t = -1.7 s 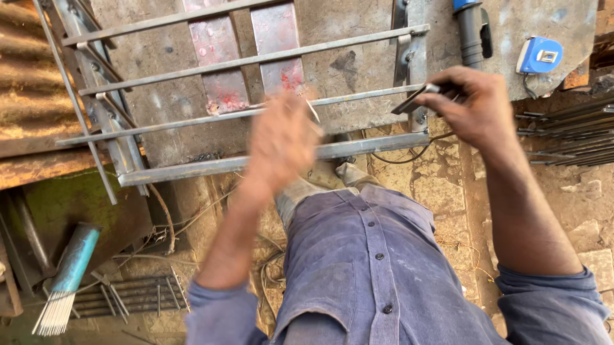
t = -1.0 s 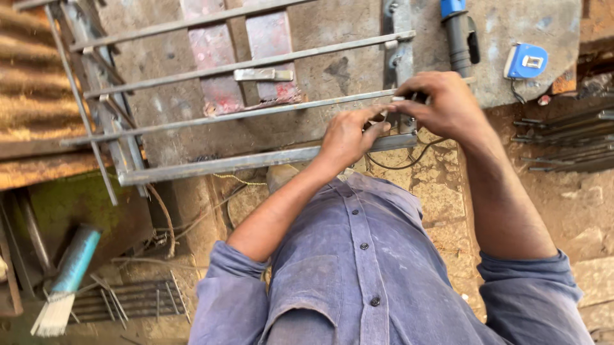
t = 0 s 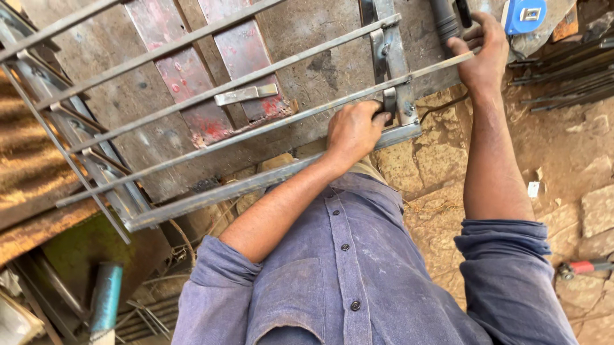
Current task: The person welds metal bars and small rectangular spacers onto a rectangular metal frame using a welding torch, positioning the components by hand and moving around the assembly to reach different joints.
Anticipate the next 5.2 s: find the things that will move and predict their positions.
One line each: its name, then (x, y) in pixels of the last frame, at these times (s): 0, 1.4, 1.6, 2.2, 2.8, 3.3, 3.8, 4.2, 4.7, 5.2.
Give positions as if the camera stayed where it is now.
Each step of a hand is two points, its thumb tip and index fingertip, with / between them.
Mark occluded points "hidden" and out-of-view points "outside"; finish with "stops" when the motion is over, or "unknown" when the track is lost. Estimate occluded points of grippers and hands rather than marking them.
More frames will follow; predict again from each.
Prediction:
blue and black electrode holder: (445, 15) (424, 205) (407, 201) (393, 191) (393, 191) (390, 187) (387, 186) (388, 186) (390, 186) (430, 193)
small bent metal spacer: (389, 99) (395, 82) (394, 82) (393, 83) hidden hidden hidden hidden hidden (393, 82)
left hand: (390, 116)/(385, 115) (389, 101)/(386, 103) (389, 101)/(385, 106) (391, 102)/(385, 104) (392, 98)/(382, 93) (396, 95)/(383, 93) (397, 95)/(387, 91) (394, 99)/(384, 91) (392, 97)/(379, 100) (393, 104)/(386, 99)
right hand: (450, 45)/(472, 15) (405, 227)/(435, 211) (396, 225)/(420, 206) (384, 218)/(409, 198) (384, 218)/(408, 197) (381, 213)/(405, 193) (378, 212)/(403, 193) (380, 212)/(403, 193) (383, 213)/(407, 192) (413, 215)/(438, 201)

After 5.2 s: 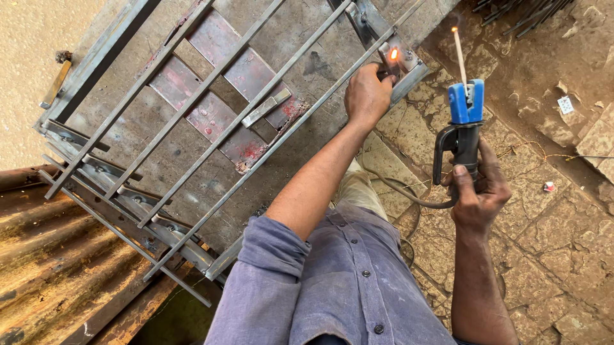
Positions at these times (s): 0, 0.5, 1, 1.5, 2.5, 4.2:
blue and black electrode holder: (466, 134) (480, 132) (502, 130) (534, 134) (549, 109) hidden
small bent metal spacer: (386, 58) (392, 66) (396, 72) (396, 72) (396, 72) hidden
small bent metal spacer: (267, 107) (267, 107) (267, 107) (275, 117) (270, 154) hidden
left hand: (394, 75)/(386, 75) (388, 85)/(386, 77) (288, 123)/(280, 106) (275, 140)/(262, 117) (260, 163)/(247, 150) (306, 344)/(302, 344)
right hand: (459, 166)/(478, 141) (469, 163)/(491, 137) (494, 157)/(501, 140) (548, 165)/(505, 153) (569, 119)/(526, 117) (425, 154)/(417, 151)

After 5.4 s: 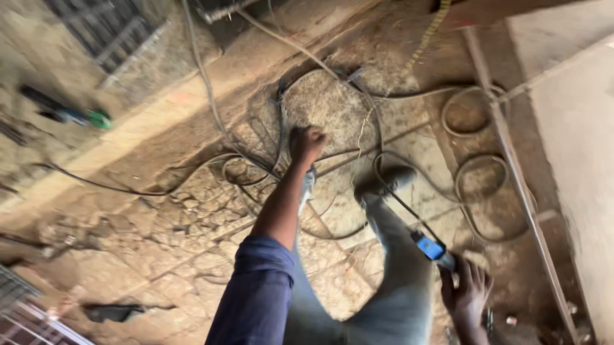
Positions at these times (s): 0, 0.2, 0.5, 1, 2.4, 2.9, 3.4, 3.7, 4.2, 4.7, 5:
blue and black electrode holder: (442, 257) (436, 275) (419, 295) (422, 257) outside outside outside outside outside outside outside
small bent metal spacer: (353, 76) (353, 76) (351, 89) (349, 147) outside outside outside outside outside outside outside
left hand: (330, 132)/(324, 125) (346, 106)/(337, 100) (346, 98)/(338, 98) (349, 130)/(349, 126) outside outside outside outside outside outside outside
right hand: (443, 264)/(455, 252) (436, 273)/(450, 257) (427, 276)/(445, 263) (420, 263)/(436, 248) outside outside outside outside outside outside outside

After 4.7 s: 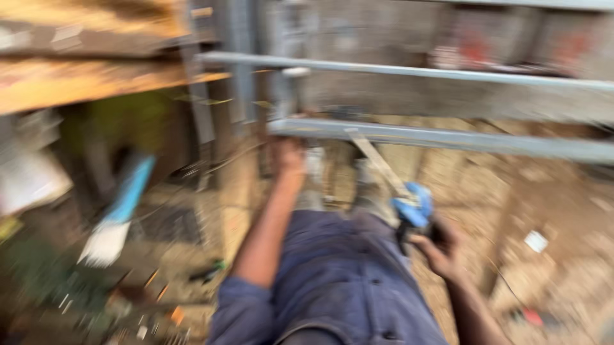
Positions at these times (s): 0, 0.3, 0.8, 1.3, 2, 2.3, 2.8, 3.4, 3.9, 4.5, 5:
blue and black electrode holder: (415, 217) (405, 196) (391, 192) (391, 193) (387, 197) (373, 194) (369, 198) (369, 194) (375, 180) (364, 173) (355, 162)
small bent metal spacer: (302, 88) (272, 93) (264, 94) (267, 95) (276, 98) (292, 79) (308, 81) (303, 82) (274, 90) (267, 88) hidden
left hand: (297, 123)/(295, 121) (298, 118)/(298, 111) (295, 112)/(295, 106) (297, 112)/(295, 106) (298, 115)/(299, 111) (289, 116)/(284, 109) (295, 111)/(292, 102) (299, 115)/(292, 105) (298, 112)/(298, 107) (294, 112)/(294, 106) (293, 112)/(293, 107)
right hand: (410, 235)/(414, 218) (402, 220)/(408, 185) (387, 214)/(394, 181) (386, 217)/(395, 182) (385, 221)/(393, 186) (374, 221)/(383, 193) (369, 223)/(384, 184) (370, 221)/(386, 190) (375, 206)/(385, 169) (363, 200)/(373, 163) (353, 189)/(366, 153)

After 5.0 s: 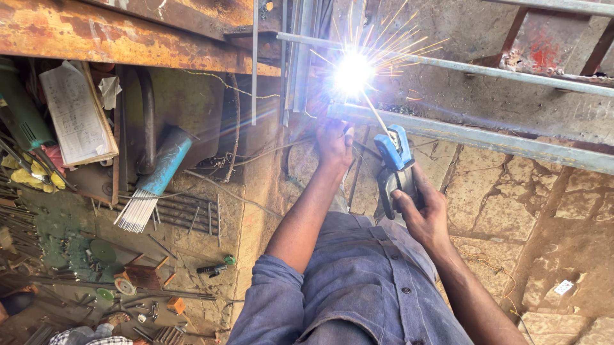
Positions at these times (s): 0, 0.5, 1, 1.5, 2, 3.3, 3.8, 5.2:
blue and black electrode holder: (400, 169) (398, 166) (396, 166) (395, 166) (410, 168) outside outside hidden
small bent metal spacer: hidden hidden hidden (355, 71) (360, 71) (276, 112) stops
left hand: (342, 115)/(342, 111) (344, 117)/(344, 114) (344, 109)/(344, 100) (344, 110)/(344, 102) (352, 105)/(353, 101) (457, 226)/(456, 209) (556, 238)/(569, 208) (603, 197)/outside
right hand: (395, 194)/(412, 161) (395, 191)/(412, 159) (393, 192)/(409, 159) (392, 191)/(407, 157) (403, 193)/(425, 160) outside outside outside

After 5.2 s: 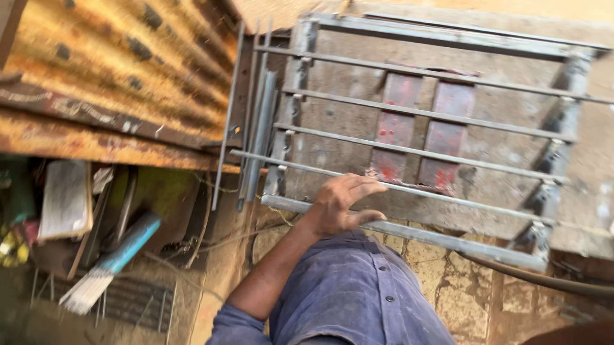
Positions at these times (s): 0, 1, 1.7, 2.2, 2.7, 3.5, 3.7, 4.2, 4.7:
blue and black electrode holder: hidden (246, 125) (213, 190) (210, 188) (233, 134) (533, 139) (604, 141) (555, 146) (555, 146)
left hand: (386, 224)/(387, 184) (248, 265)/(252, 254) (239, 236)/(237, 227) (247, 233)/(247, 228) (277, 239)/(276, 237) (431, 266)/(435, 250) (388, 208)/(384, 176) (363, 189)/(380, 137) (374, 188)/(384, 136)
right hand: outside (288, 151)/(269, 131) (256, 176)/(241, 165) (265, 180)/(247, 168) (289, 142)/(268, 118) (595, 168)/outside (577, 174)/(603, 154) (565, 203)/(572, 195) (395, 287)/(390, 273)

